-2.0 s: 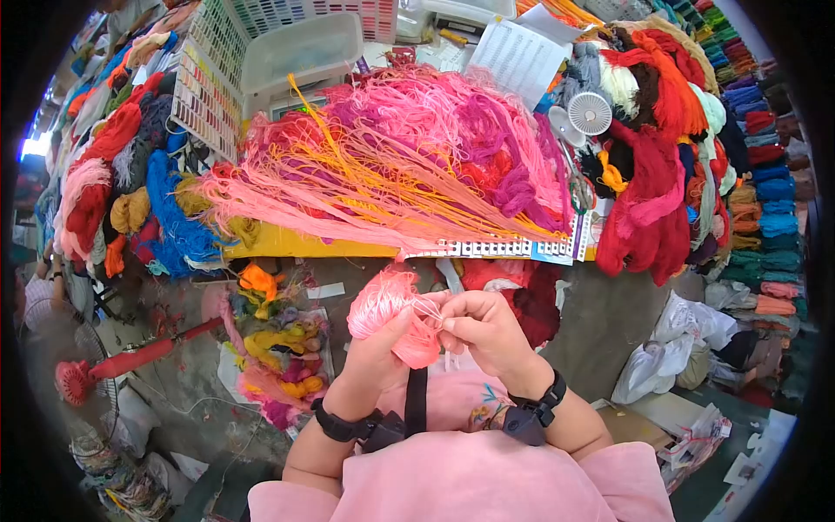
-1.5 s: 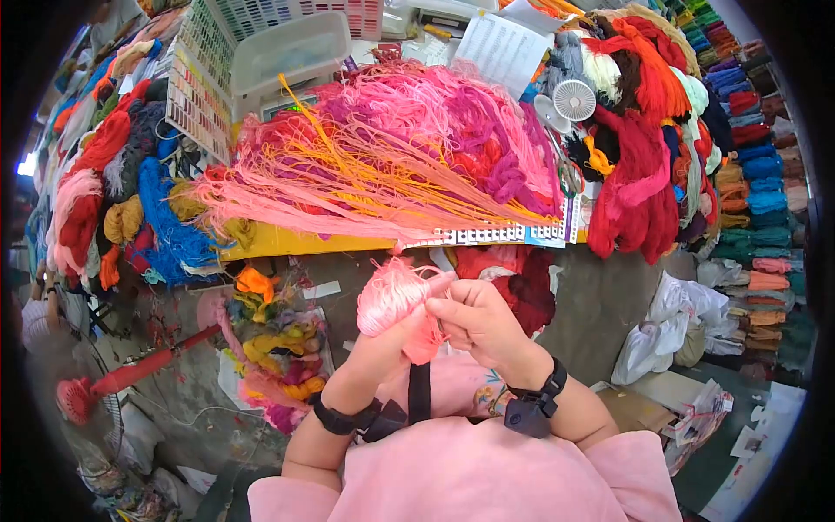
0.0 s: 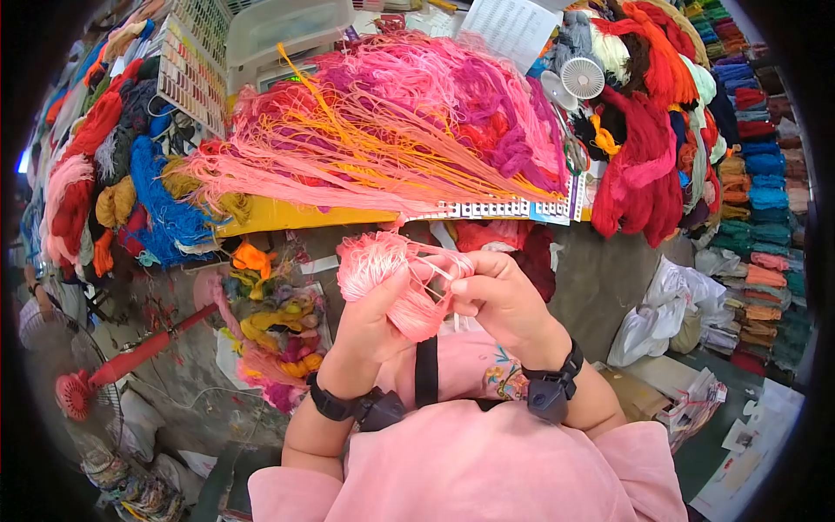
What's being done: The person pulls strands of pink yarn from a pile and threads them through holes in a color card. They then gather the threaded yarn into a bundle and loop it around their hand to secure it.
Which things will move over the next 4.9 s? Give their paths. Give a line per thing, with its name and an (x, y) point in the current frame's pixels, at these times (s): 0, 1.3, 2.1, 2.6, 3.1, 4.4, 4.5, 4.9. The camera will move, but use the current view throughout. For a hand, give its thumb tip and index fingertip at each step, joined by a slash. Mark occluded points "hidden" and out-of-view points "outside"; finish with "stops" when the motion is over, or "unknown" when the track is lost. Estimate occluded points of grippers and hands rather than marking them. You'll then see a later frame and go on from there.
pink yarn skein: (389, 281) (268, 270) (435, 205) (437, 202) (444, 190) (328, 247) (342, 251) (457, 259)
white punched color card: (467, 210) (467, 210) (492, 214) (491, 214) (496, 213) (476, 210) stops
bunch of pink yarn strands: hidden (571, 202) (531, 183) (528, 189) (526, 191) hidden hidden hidden
left hand: (402, 270)/(433, 259) (220, 270)/(228, 274) (464, 212)/(463, 216) (460, 207)/(462, 210) (470, 201)/(471, 202) (299, 216)/(321, 218) (328, 231)/(349, 230) (481, 253)/(496, 242)
right hand: (455, 281)/(446, 273) (660, 177)/(661, 179) (481, 212)/(480, 202) (479, 218)/(474, 207) (478, 207)/(477, 199) (462, 288)/(461, 262) (487, 288)/(483, 272) (491, 273)/(484, 278)

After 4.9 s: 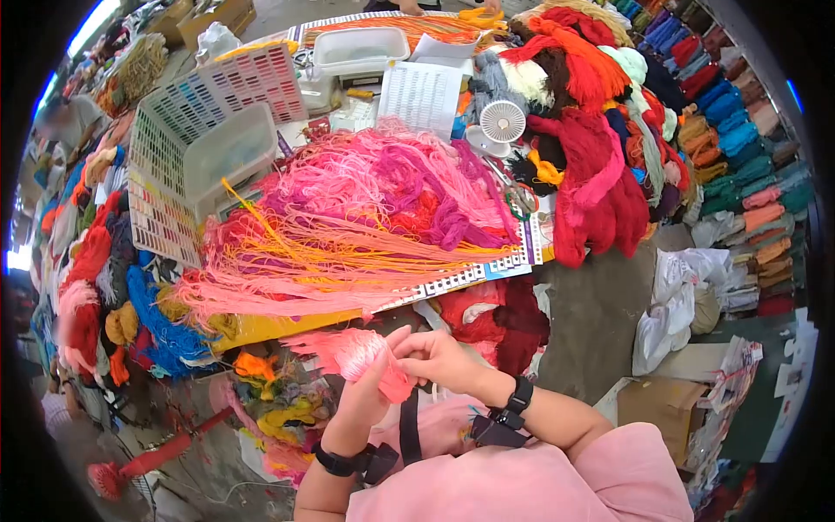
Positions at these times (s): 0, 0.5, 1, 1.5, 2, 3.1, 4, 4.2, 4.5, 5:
pink yarn skein: (365, 358) (375, 368) (384, 374) (382, 374) (390, 376) (384, 365) (266, 379) (327, 321) (402, 291) (405, 290)
white punched color card: (431, 287) (431, 287) (431, 287) (431, 287) (431, 287) (431, 287) (431, 287) (431, 287) (452, 280) (454, 281)
bunch of pink yarn strands: hidden hidden hidden hidden hidden hidden (567, 232) (528, 195) (484, 240) (481, 250)
left hand: (380, 350)/(404, 334) (389, 359)/(408, 342) (400, 364)/(414, 343) (393, 368)/(418, 347) (402, 374)/(414, 351) (399, 364)/(408, 355) (216, 373)/(224, 370) (328, 305)/(336, 299) (428, 287)/(431, 292) (428, 287)/(430, 291)
right hand: (398, 363)/(395, 367) (420, 365)/(413, 367) (419, 363)/(416, 370) (433, 365)/(424, 365) (425, 375)/(421, 375) (427, 363)/(428, 367) (630, 174)/(629, 173) (523, 209)/(518, 211) (440, 282)/(441, 280) (442, 294)/(436, 283)

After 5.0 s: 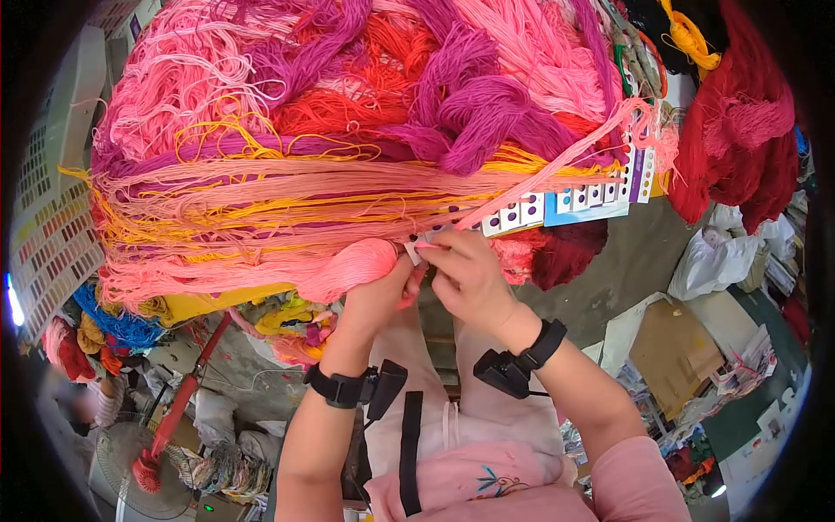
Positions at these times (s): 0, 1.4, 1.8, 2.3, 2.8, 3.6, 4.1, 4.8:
pink yarn skein: (357, 265) (163, 369) (219, 502) outside outside outside outside outside
white punched color card: (475, 227) (451, 226) (421, 228) stops
bunch of pink yarn strands: (548, 172) (278, 290) hidden hidden hidden hidden hidden hidden
left hand: (410, 255)/(416, 262) (130, 368)/(138, 355) (208, 511)/(243, 481) outside outside outside outside outside
right hand: (440, 274)/(428, 252) (411, 277)/(415, 246) (266, 501)/(269, 496) outside outside outside outside outside

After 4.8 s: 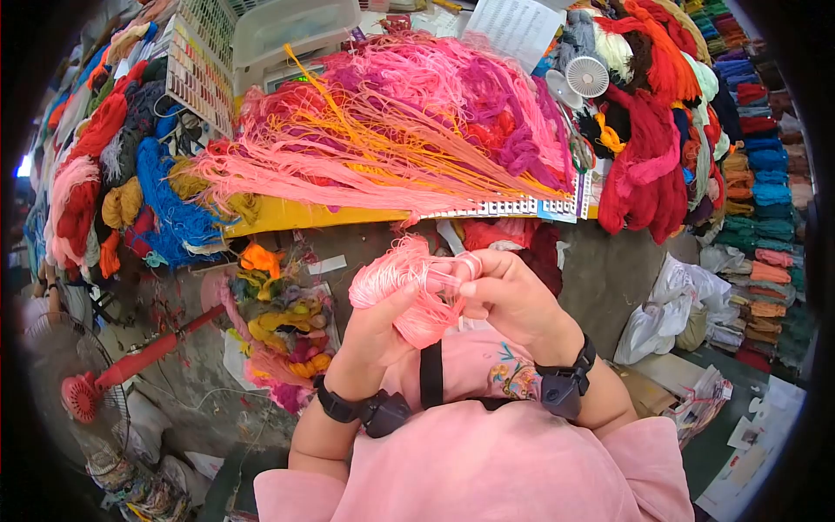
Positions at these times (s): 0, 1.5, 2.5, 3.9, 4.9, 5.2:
pink yarn skein: (402, 287) (415, 269) (325, 242) (470, 194) (417, 183) (465, 199)
white punched color card: (475, 209) (475, 209) (475, 209) (505, 216) stops
bunch of pink yarn strands: hidden hidden (647, 181) (547, 185) (454, 197) (446, 191)
left hand: (411, 283)/(437, 266) (441, 280)/(445, 250) (277, 224)/(289, 220) (487, 199)/(489, 201) (414, 168)/(409, 166) (489, 208)/(488, 207)
right hand: (465, 288)/(463, 287) (476, 276)/(473, 277) (690, 156)/(686, 150) (507, 213)/(505, 205) (497, 210)/(500, 199) (498, 211)/(500, 199)

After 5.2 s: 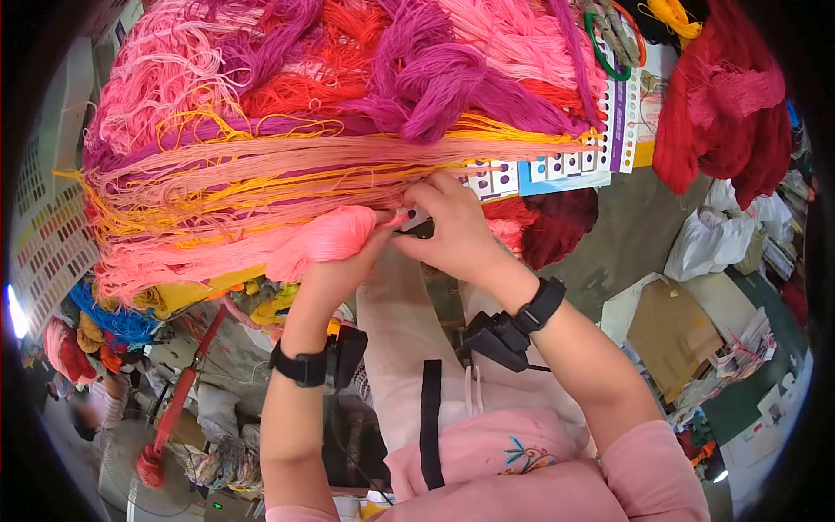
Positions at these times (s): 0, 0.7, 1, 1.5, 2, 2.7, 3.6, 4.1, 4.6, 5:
pink yarn skein: (333, 235) (279, 452) outside outside outside outside outside outside (239, 315) (205, 319)
white punched color card: (451, 196) (413, 196) stops
bunch of pink yarn strands: hidden hidden hidden hidden hidden hidden hidden hidden (638, 222) (731, 143)
left hand: (389, 231)/(394, 221) (266, 467)/(319, 400) outside/(302, 498) outside outside outside outside outside (188, 333)/(187, 338) (178, 314)/(181, 310)
right hand: (408, 235)/(411, 203) (341, 432)/(335, 425) (321, 519)/(313, 515) outside outside outside outside outside unknown

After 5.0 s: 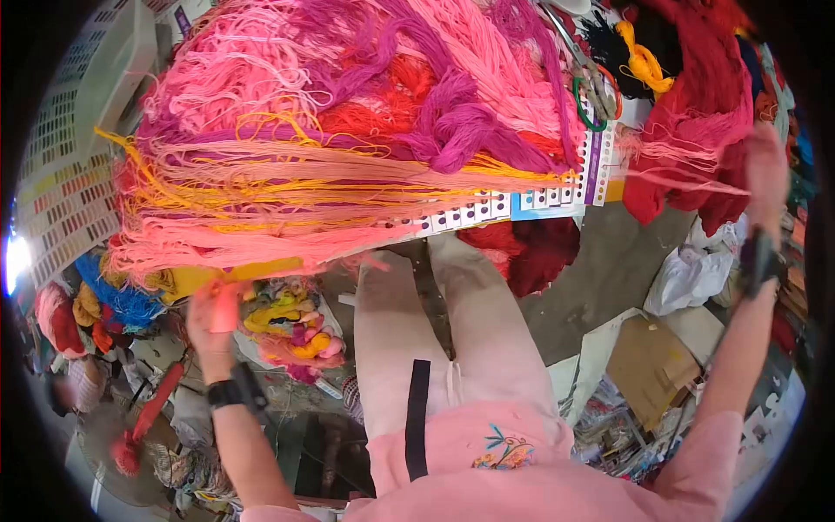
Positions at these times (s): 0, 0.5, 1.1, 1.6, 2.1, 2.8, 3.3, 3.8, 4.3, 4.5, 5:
pink yarn skein: (228, 300) (392, 234) (376, 228) (403, 224) (253, 273) (375, 233) (369, 271) (413, 268) (424, 269) (424, 267) (412, 271)
white punched color card: (437, 221) (465, 219) (465, 218) (468, 213) (461, 217) (463, 215) stops
bunch of pink yarn strands: (685, 176) (550, 162) (539, 177) (543, 179) (335, 243) (323, 241) hidden hidden hidden hidden hidden
left hand: (202, 292)/(207, 287) (435, 226)/(439, 235) (411, 227)/(415, 233) (431, 226)/(439, 215) (205, 250)/(219, 239) (417, 239)/(421, 235) (333, 248)/(362, 250) (412, 251)/(441, 237) (415, 247)/(444, 240) (418, 246)/(448, 238) (393, 248)/(433, 243)
right hand: (754, 138)/(748, 122) (460, 225)/(462, 213) (464, 238)/(455, 223) (459, 234)/(458, 219) (446, 234)/(448, 213) (432, 243)/(444, 214) (443, 238)/(445, 214) (456, 260)/(450, 265) (465, 252)/(453, 258) (444, 268)/(435, 270) (456, 262)/(452, 264)

